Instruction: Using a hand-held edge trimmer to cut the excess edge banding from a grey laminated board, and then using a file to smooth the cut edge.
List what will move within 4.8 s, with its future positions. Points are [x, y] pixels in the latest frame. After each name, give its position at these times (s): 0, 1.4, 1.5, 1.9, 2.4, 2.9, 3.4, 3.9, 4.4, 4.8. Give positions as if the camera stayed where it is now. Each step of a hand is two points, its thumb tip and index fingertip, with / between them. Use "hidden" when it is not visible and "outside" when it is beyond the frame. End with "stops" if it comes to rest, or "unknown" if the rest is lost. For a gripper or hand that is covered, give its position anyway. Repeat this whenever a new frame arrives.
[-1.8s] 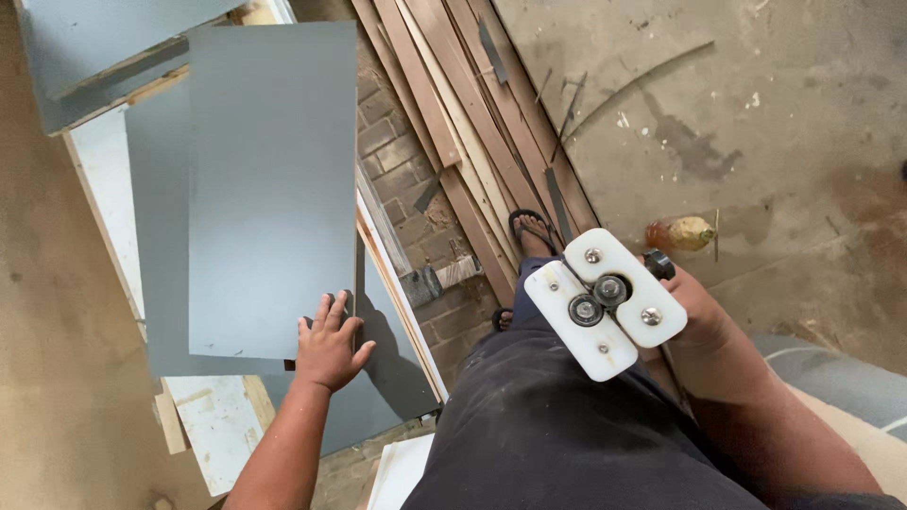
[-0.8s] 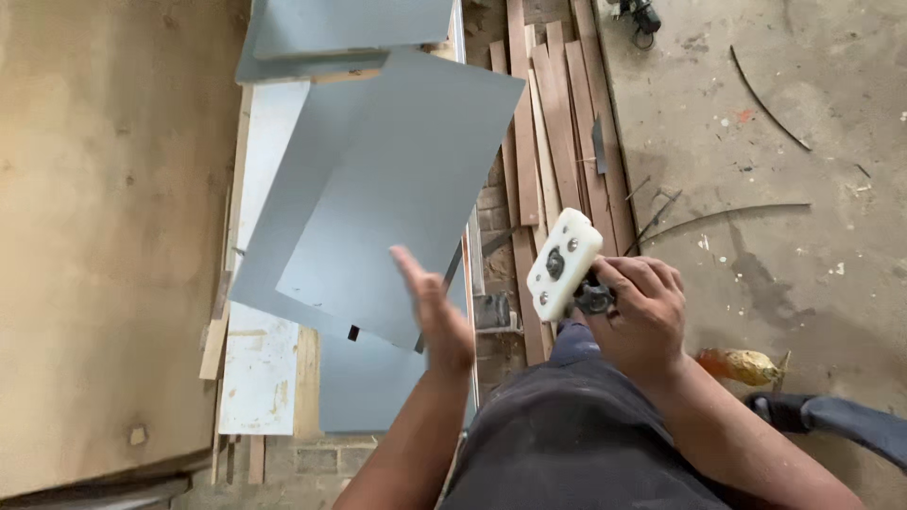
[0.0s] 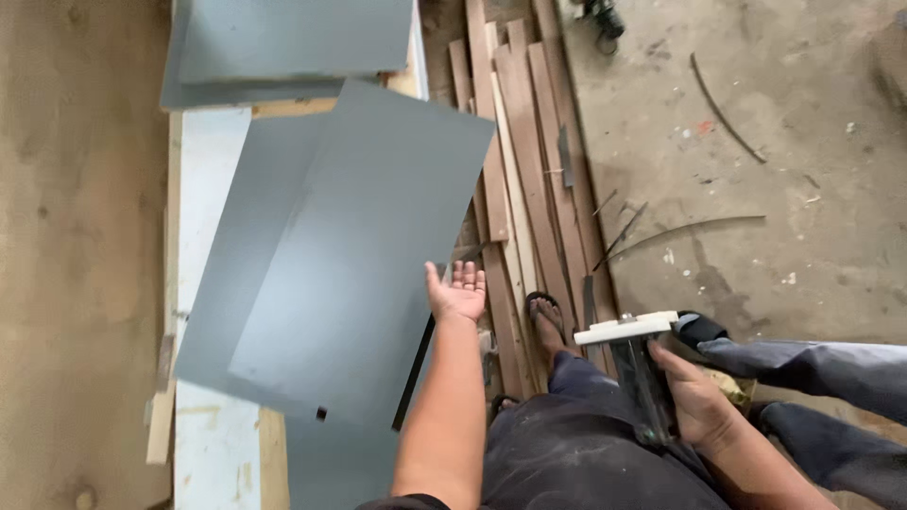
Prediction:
white and black hand-held edge trimmer: [632, 354] [661, 374] [669, 386] [642, 382] [562, 386] [546, 375] [535, 351] [540, 343] [532, 300] [525, 227]
grey laminated board: [361, 255] [363, 229] [368, 246] [373, 266] [372, 266] [361, 269] [372, 267] stops
left hand: [428, 272]/[455, 270] [332, 294]/[337, 298] [348, 308]/[349, 312] [363, 343]/[358, 352] [406, 269]/[378, 257] [417, 183]/[407, 185] [423, 185]/[415, 197] [423, 185]/[409, 203] [425, 187]/[415, 200] [424, 189]/[417, 201]
right hand: [653, 352]/[624, 358] [681, 382]/[665, 369] [688, 391]/[668, 374] [656, 406]/[652, 389] [590, 404]/[572, 372] [577, 391]/[554, 363] [563, 348]/[539, 333] [558, 341]/[542, 329] [542, 300]/[535, 283] [534, 225]/[527, 211]

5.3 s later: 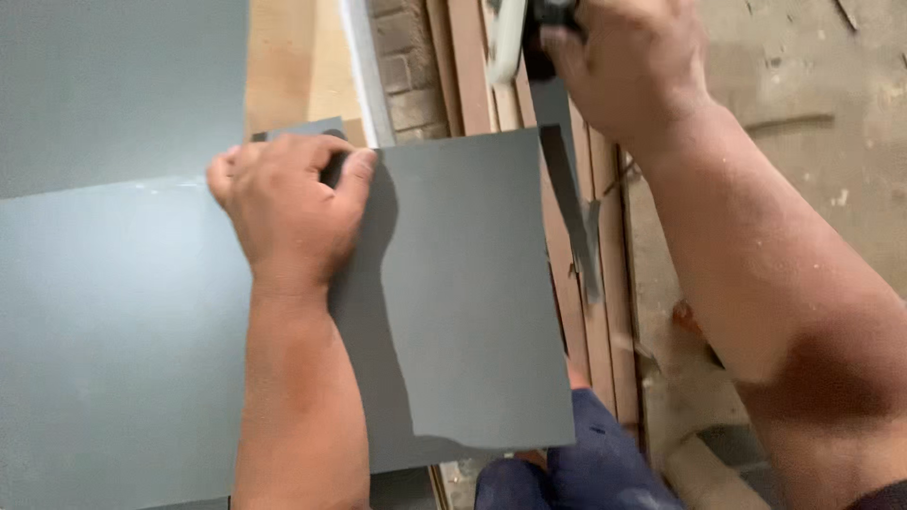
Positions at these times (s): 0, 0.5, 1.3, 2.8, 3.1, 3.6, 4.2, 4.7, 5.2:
white and black hand-held edge trimmer: [522, 28] [645, 422] [578, 460] [687, 277] [632, 438] [660, 447] [581, 340] outside [602, 485]
grey laminated board: [241, 333] [266, 324] [286, 311] [249, 349] [265, 361] [307, 421] [309, 390] [270, 331] [312, 289]
left hand: [365, 157]/[354, 169] [362, 155]/[352, 159] [366, 146]/[351, 164] [406, 197]/[345, 143] [533, 301]/[483, 224] [504, 506]/[506, 460] outside [168, 483]/[147, 465] [198, 384]/[133, 376]
right hand: [558, 41]/[592, 31] [678, 439]/[666, 405] [621, 457]/[585, 436] [701, 321]/[708, 295] [649, 468]/[649, 444] [683, 487]/[670, 452] [605, 357]/[590, 338] outside [616, 493]/[595, 494]

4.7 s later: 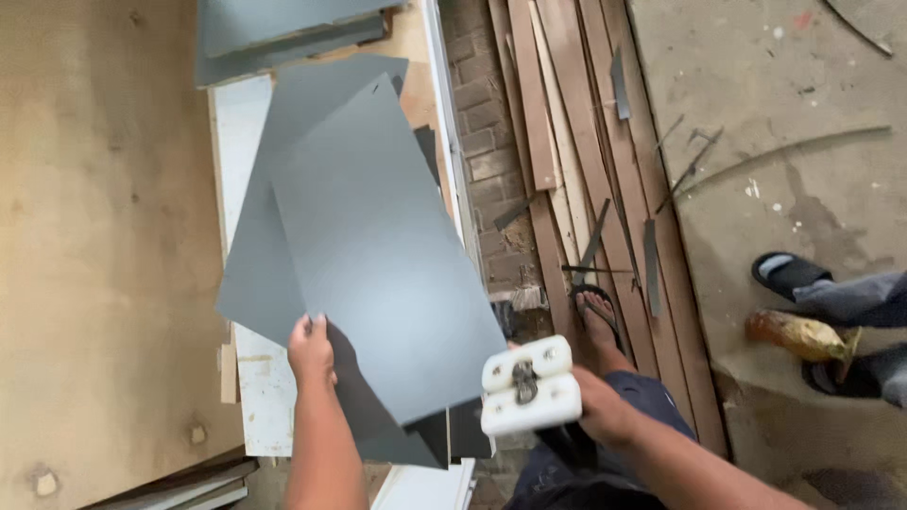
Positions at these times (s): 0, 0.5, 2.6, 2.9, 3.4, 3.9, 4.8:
white and black hand-held edge trimmer: [534, 392] [586, 341] [511, 240] [501, 197] [493, 96] [481, 17] [546, 256]
grey laminated board: [385, 252] [411, 214] hidden [415, 189] [408, 169] [408, 181] [417, 237]
left hand: [322, 318]/[311, 317] [347, 257]/[321, 245] unknown
right hand: [546, 403]/[531, 368] [595, 343]/[583, 351] [525, 238]/[515, 227] [505, 196]/[503, 183] [504, 97]/[492, 85] [498, 28]/[484, 4] [555, 250]/[530, 269]

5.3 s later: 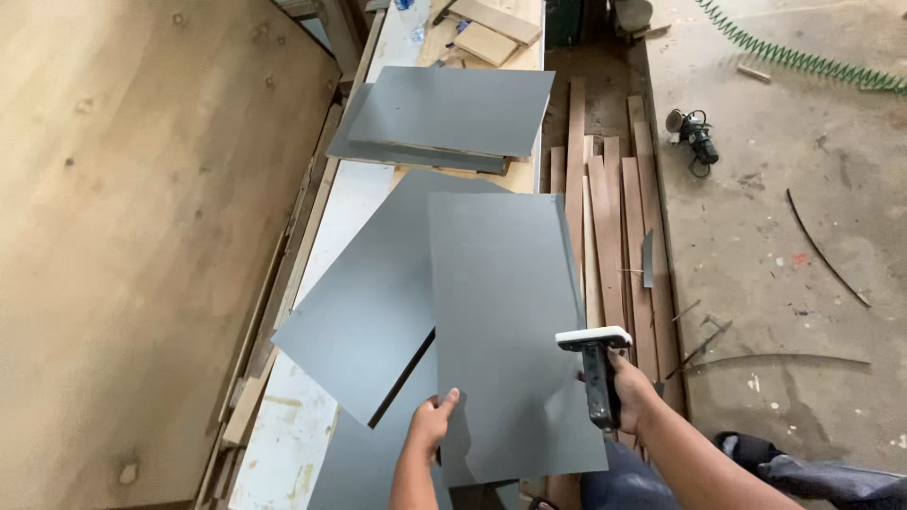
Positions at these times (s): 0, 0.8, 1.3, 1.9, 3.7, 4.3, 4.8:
white and black hand-held edge trimmer: [595, 360] [660, 355] [709, 417] [718, 423] [754, 352] [522, 190] [606, 260]
grey laminated board: [510, 326] [522, 324] [527, 324] [527, 325] [497, 119] stops
grey laminated board: [376, 290] [376, 290] [376, 290] [376, 290] [376, 290] [410, 292] [444, 324]
left hand: [456, 395]/[435, 405] [456, 398]/[458, 405] [464, 397]/[456, 404] [465, 397]/[446, 411] [426, 239]/[408, 240] [396, 404]/[359, 438] [387, 436]/[342, 446]
right hand: [611, 351]/[584, 370] [670, 343]/[637, 357] [716, 407]/[677, 418] [726, 415]/[694, 432] [741, 339]/[711, 359] [530, 180]/[519, 194] [616, 256]/[596, 272]

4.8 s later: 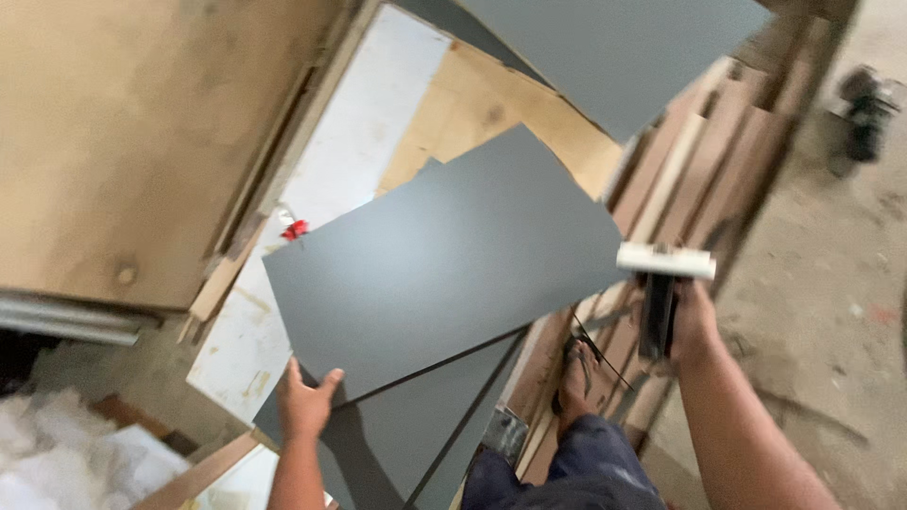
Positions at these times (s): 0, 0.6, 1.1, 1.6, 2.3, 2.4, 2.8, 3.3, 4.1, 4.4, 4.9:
white and black hand-held edge trimmer: [663, 280] outside [547, 509] [552, 486] [632, 319] [662, 322] [639, 497] outside [561, 458] [590, 398] [662, 301]
grey laminated board: [442, 262] [429, 300] [435, 298] [444, 297] [458, 297] [462, 298] [474, 317] [474, 317] [471, 301] [472, 296] [466, 296]
left hand: [338, 377]/[292, 366] [478, 319]/[459, 284] [560, 258]/[537, 256] unknown
right hand: [679, 283]/[643, 289] outside outside/[565, 507] [581, 500]/[571, 473] [636, 345]/[650, 325] [657, 349]/[678, 331] outside outside [586, 481]/[576, 450] [600, 407]/[606, 388] [663, 328]/[683, 306]

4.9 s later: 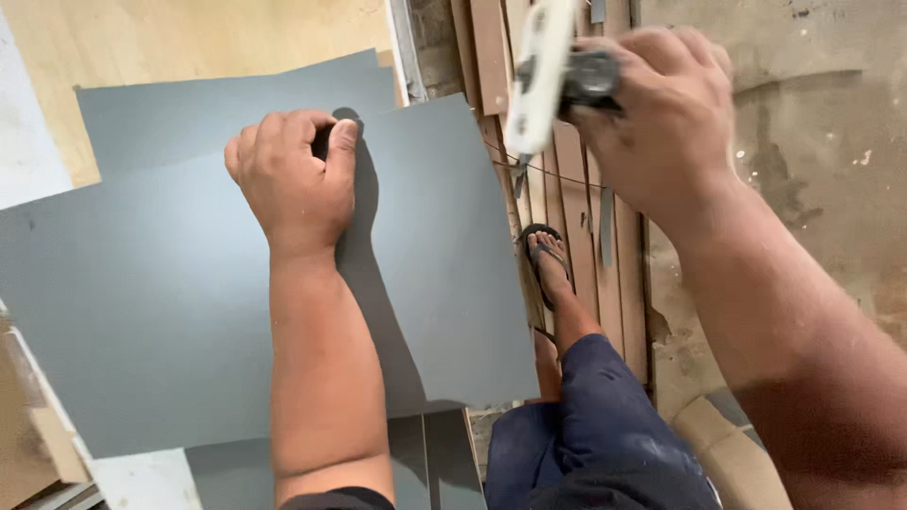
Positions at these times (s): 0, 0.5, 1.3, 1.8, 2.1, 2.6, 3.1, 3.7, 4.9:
white and black hand-held edge trimmer: [553, 76] [662, 355] [589, 464] [575, 438] [550, 284] [517, 221] [532, 168] outside hidden
grey laminated board: [269, 283] [314, 348] [384, 234] [377, 211] [381, 227] [371, 237] [368, 203] [367, 190] [344, 242]
left hand: [346, 131]/[338, 139] [510, 344]/[482, 334] [323, 267]/[238, 264] [343, 273]/[242, 253] [356, 279]/[250, 248] [253, 200]/[164, 198] [237, 101]/[166, 91] [249, 105]/[174, 94] [525, 312]/[525, 268]
right hand: [577, 119]/[585, 62] [680, 393]/[680, 370] [627, 473]/[605, 450] [612, 437]/[585, 418] [586, 300]/[573, 266] [553, 247]/[544, 208] [559, 193]/[545, 138] outside unknown

